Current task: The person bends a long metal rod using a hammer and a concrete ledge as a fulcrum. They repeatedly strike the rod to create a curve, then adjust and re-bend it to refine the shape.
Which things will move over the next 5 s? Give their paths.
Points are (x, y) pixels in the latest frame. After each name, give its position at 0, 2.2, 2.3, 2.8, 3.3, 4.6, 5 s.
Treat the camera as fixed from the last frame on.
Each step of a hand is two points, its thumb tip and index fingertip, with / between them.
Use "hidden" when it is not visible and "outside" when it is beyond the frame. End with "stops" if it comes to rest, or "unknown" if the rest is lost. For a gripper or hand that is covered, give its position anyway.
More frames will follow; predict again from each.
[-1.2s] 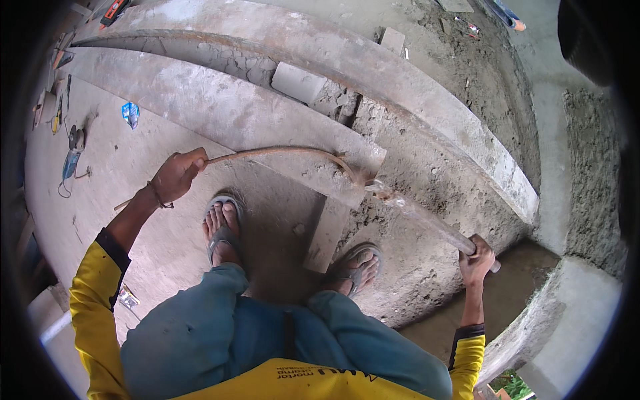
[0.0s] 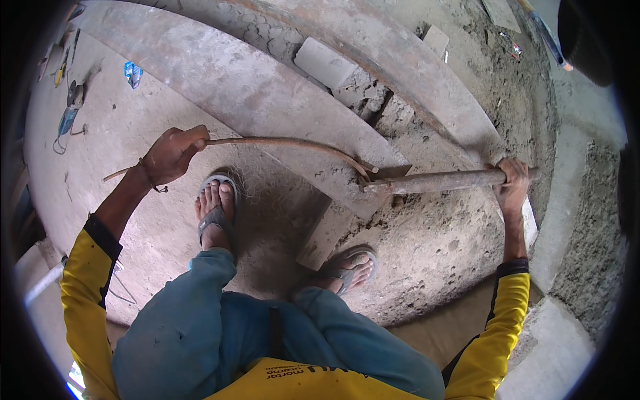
rusty thin metal rod: (250, 140) (259, 138) (260, 136) (266, 141) (262, 146) (249, 149) (253, 146)
thick metal pipe bending tool: (448, 181) (423, 208) (418, 212) (401, 242) (478, 251) (432, 223) (436, 226)
left hand: (205, 140)/(200, 144) (202, 139)/(194, 145) (203, 137)/(195, 143) (197, 159)/(192, 165) (206, 149)/(201, 154) stops
right hand: (489, 164)/(501, 173) (471, 225)/(472, 226) (465, 231)/(466, 234) (429, 271)/(431, 268) (469, 296)/(472, 302) (470, 235)/(475, 247) (470, 252)/(478, 254)

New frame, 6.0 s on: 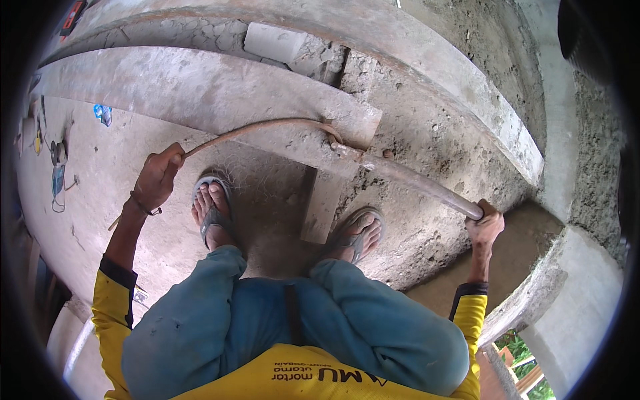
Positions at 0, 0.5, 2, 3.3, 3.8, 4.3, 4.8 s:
rusty thin metal rod: (232, 133) (233, 133) (232, 125) (238, 112) (223, 132) (239, 146) (224, 46)
thick metal pipe bending tool: (418, 181) (404, 198) (401, 204) (382, 201) (400, 209) (433, 193) (412, 187)
left hand: (181, 153)/(175, 165) (179, 157)/(174, 168) (177, 137)/(169, 153) (179, 134)/(170, 148) (182, 146)/(177, 156) (174, 163)/(173, 182) (179, 84)/(185, 125)
right hand: (475, 205)/(478, 213) (458, 231)/(459, 238) (450, 236)/(451, 245) (423, 266)/(431, 258) (433, 250)/(435, 252) (410, 239)/(415, 248) (395, 241)/(406, 245)

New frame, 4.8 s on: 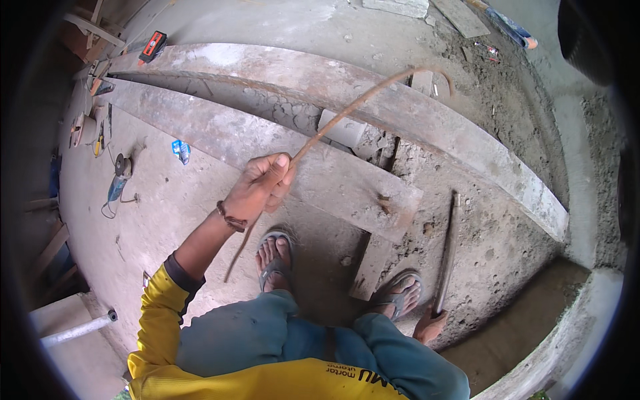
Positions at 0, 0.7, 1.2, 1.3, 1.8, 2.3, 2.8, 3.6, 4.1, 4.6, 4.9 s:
rusty thin metal rod: (318, 135) (376, 191) (362, 203) (362, 199) (366, 193) (369, 196) (383, 205) (378, 204) (375, 204) (373, 202) (376, 198)
left hand: (285, 156)/(283, 187) (378, 181)/(345, 194) (332, 194)/(323, 195) (333, 191)/(324, 192) (343, 184)/(336, 178) (347, 189)/(345, 183) (406, 275)/(409, 272) (437, 240)/(444, 261) (444, 243)/(452, 257) (438, 246)/(443, 267) (435, 248)/(435, 271)
right hand: (430, 306)/(441, 310) (468, 234)/(461, 230) (457, 246)/(447, 252) (455, 244)/(444, 251) (442, 250)/(431, 258) (449, 255)/(437, 266) (447, 255)/(438, 268) (428, 301)/(441, 296) (456, 266)/(448, 268) (450, 274)/(438, 278) (436, 285)/(427, 282)

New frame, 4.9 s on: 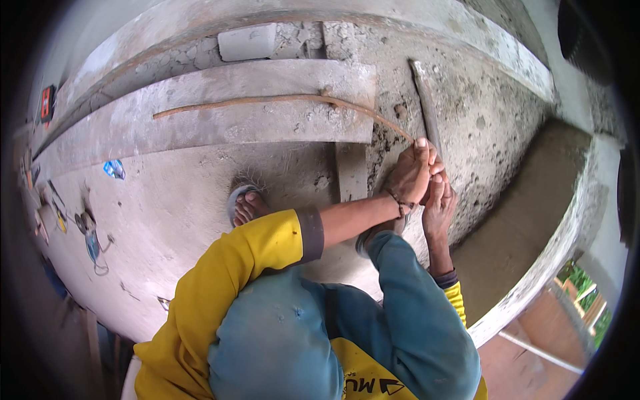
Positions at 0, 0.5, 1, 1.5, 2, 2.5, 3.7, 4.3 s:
rusty thin metal rod: (325, 99) (340, 107) (333, 110) (343, 106) (332, 111) (345, 110) (341, 109) (363, 118)
left hand: (421, 134)/(430, 162) (422, 143)/(426, 170) (412, 143)/(416, 172) (386, 175)/(373, 203) (373, 167)/(369, 203) (353, 178)/(334, 208) (349, 157)/(327, 186) (375, 178)/(366, 208)
right hand: (438, 176)/(424, 175) (431, 184)/(419, 184) (408, 172)/(411, 172) (368, 202)/(359, 205) (362, 197)/(355, 204) (334, 202)/(330, 199) (309, 199)/(298, 196) (329, 206)/(327, 193)

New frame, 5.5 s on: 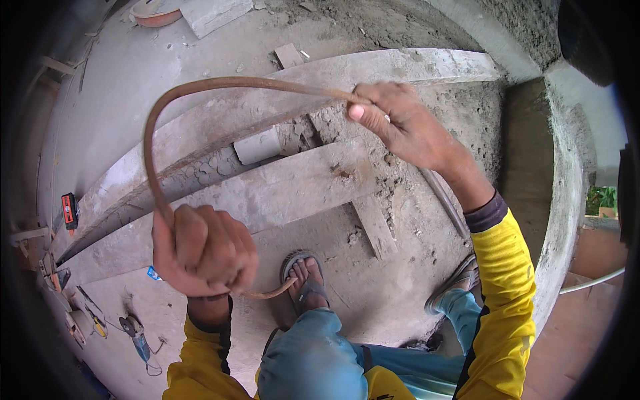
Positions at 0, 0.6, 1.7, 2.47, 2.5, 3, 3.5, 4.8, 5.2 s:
rusty thin metal rod: (175, 92) (238, 189) (279, 276) (278, 217) (279, 215) (283, 211) (285, 210) (297, 213) (295, 217)
thick metal pipe bending tool: (438, 190) (438, 190) (438, 190) (438, 190) (438, 190) (438, 190) (438, 190) (443, 183) (460, 162)
left hand: (151, 195)/(185, 258) (228, 234)/(245, 252) (203, 234)/(208, 228) (229, 189)/(248, 198) (233, 190)/(250, 201) (339, 288)/(319, 287) (357, 276)/(339, 270) (347, 255)/(343, 250) (336, 248)/(333, 248)
right hand: (356, 115)/(354, 101) (379, 162)/(363, 159) (383, 142)/(370, 139) (394, 170)/(378, 161) (393, 172)/(380, 162) (378, 162)/(376, 156) (400, 145)/(401, 136) (457, 215)/(461, 208) (477, 185)/(473, 178)

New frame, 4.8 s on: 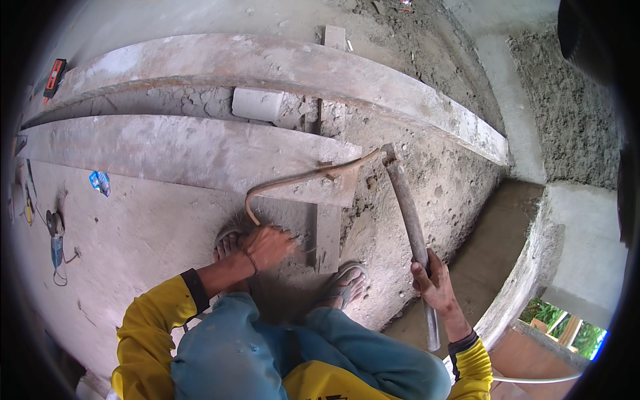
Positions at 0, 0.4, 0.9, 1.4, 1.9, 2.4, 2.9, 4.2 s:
rusty thin metal rod: (258, 188) (254, 191) (261, 211) (260, 219) (282, 225) (272, 212) (258, 175) (300, 142)
thick metal pipe bending tool: (413, 230) (442, 219) (432, 202) (416, 209) (372, 193) (491, 179) (427, 156) (392, 164)
left hand: (288, 252)/(286, 245) (279, 241)/(276, 239) (280, 243)/(279, 246) (280, 243)/(278, 246) (310, 271)/(305, 270) (292, 263)/(290, 259) (294, 305)/(279, 283) (205, 246)/(181, 246)
right hand: (413, 266)/(417, 261) (447, 248)/(445, 239) (481, 262)/(469, 233) (456, 295)/(456, 248) (391, 274)/(416, 236) (484, 276)/(502, 252) (412, 198)/(420, 206) (374, 221)/(380, 217)

